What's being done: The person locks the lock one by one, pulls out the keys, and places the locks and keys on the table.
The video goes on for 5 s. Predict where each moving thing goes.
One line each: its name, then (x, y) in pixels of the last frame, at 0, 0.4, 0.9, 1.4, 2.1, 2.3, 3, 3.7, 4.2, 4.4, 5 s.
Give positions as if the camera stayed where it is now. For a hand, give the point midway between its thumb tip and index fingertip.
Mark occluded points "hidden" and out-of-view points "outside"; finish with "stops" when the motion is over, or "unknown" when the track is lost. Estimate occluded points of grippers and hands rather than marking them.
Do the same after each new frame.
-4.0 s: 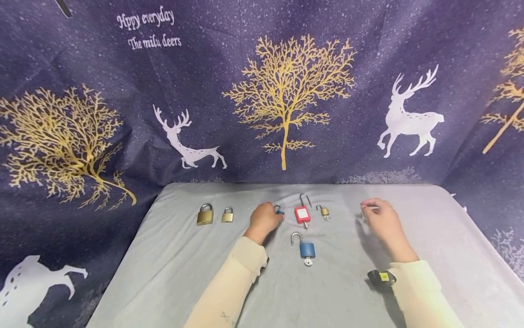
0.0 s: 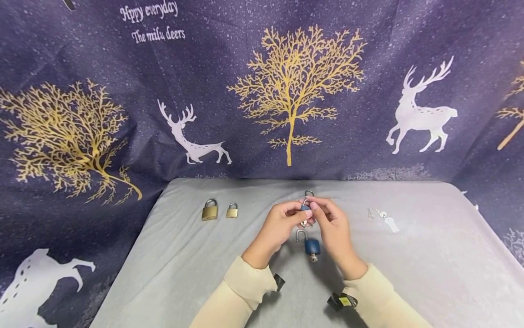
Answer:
small blue padlock: (305, 208) (304, 206) (300, 201) (300, 199) (295, 197) (294, 196) (287, 194) (274, 192) (262, 195) (256, 199) (231, 210)
small silver key with ring: (304, 221) (303, 220) (301, 214) (304, 209) (302, 208) (300, 208) (298, 209) (307, 209) (321, 211) (325, 213) (339, 216)
left hand: (311, 214) (308, 212) (303, 205) (302, 203) (298, 200) (297, 199) (289, 196) (274, 194) (260, 197) (254, 201) (229, 210)
right hand: (310, 202) (307, 202) (306, 206) (303, 211) (302, 209) (302, 209) (298, 212) (307, 211) (321, 213) (327, 215) (341, 218)

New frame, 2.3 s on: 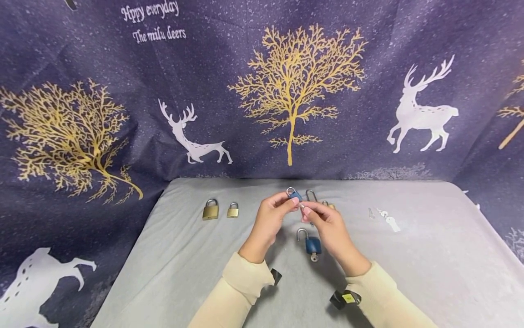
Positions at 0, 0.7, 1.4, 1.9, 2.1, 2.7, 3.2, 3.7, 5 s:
small blue padlock: (295, 195) (288, 193) (275, 191) (263, 195) (257, 199) (232, 209) (220, 218) (210, 227) hidden
small silver key with ring: (301, 207) (299, 209) (308, 209) (322, 211) (326, 212) (340, 215) (348, 217) (355, 220) (371, 226)
left hand: (297, 199) (290, 196) (275, 194) (261, 196) (255, 200) (230, 209) (217, 220) (208, 229) (212, 227)
right hand: (302, 208) (299, 211) (308, 210) (322, 212) (327, 215) (342, 217) (350, 220) (356, 223) (372, 229)

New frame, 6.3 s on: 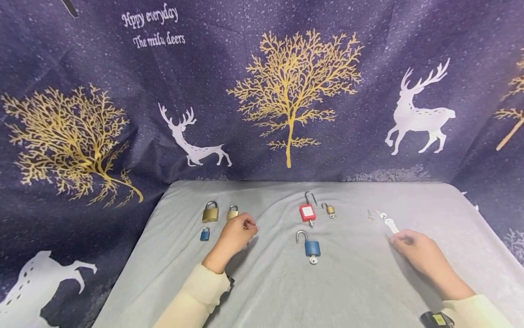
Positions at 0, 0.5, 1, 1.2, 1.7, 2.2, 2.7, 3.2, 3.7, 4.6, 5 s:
large blue padlock: (312, 247) (312, 247) (312, 247) (312, 247) (312, 247) (313, 248) (315, 246) (314, 245) (309, 236) (308, 224) (308, 225)
left hand: (255, 228) (274, 234) (291, 240) (296, 243) (305, 247) (311, 251) (313, 247) (313, 250) (310, 241) (310, 225) (311, 224)
right hand: (393, 240) (395, 241) (396, 240) (395, 236) (384, 232) (374, 230) (366, 230) (355, 227) (342, 226) (314, 210) (306, 206)

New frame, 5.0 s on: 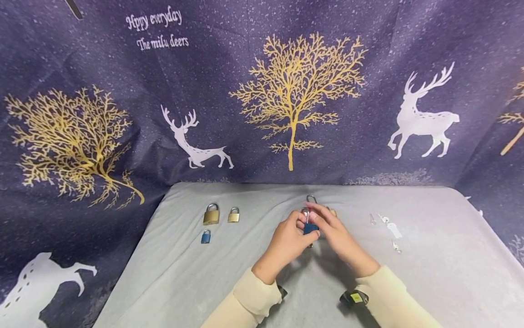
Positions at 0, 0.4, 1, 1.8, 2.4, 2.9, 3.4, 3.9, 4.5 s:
large blue padlock: (310, 229) (309, 226) (312, 227) (307, 222) (311, 225) (311, 226) (310, 224) (310, 221) (296, 208)
round-headed silver key: hidden hidden (311, 244) (302, 238) (308, 238) (307, 240) (306, 239) (313, 235) (302, 221)
left hand: (313, 228) (312, 226) (316, 227) (312, 228) (318, 225) (318, 227) (317, 224) (313, 222) (296, 209)

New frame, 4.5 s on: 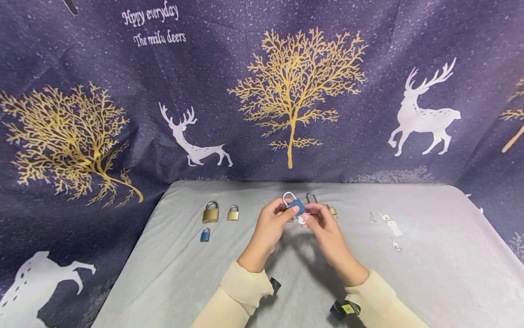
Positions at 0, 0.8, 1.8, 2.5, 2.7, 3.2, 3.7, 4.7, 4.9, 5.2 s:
large blue padlock: (296, 206) (296, 206) (294, 205) (290, 202) (288, 202) (281, 201) (268, 205) (247, 214) (241, 215) (235, 220)
round-headed silver key: (301, 220) (304, 218) (302, 217) (301, 217) (300, 218) (302, 214) (306, 217) (321, 218) (325, 219) (328, 219)
left hand: (296, 207) (296, 206) (294, 205) (289, 203) (287, 202) (281, 200) (268, 203) (247, 213) (242, 215) (234, 220)
right hand: (304, 212) (302, 217) (301, 217) (298, 217) (299, 217) (304, 216) (305, 217) (321, 218) (324, 219) (328, 220)

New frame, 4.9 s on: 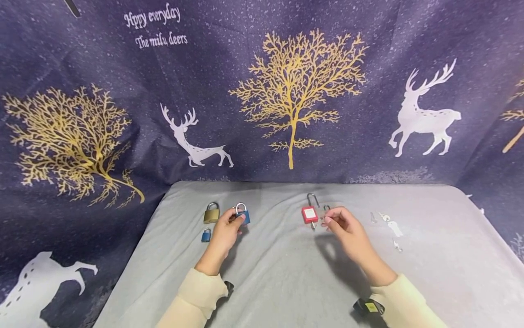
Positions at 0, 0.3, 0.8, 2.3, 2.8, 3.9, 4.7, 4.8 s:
large blue padlock: (242, 216) (236, 221) (229, 231) (225, 236) (228, 237) (223, 236) stops
round-headed silver key: (326, 220) (329, 220) (337, 221) (374, 227) (385, 229) (409, 242) stops
left hand: (243, 215) (235, 220) (229, 231) (221, 233) (224, 227) (262, 214) (287, 216) (290, 217)
right hand: (325, 219) (329, 220) (337, 222) (375, 230) (387, 231) (411, 240) (414, 247) (414, 247)

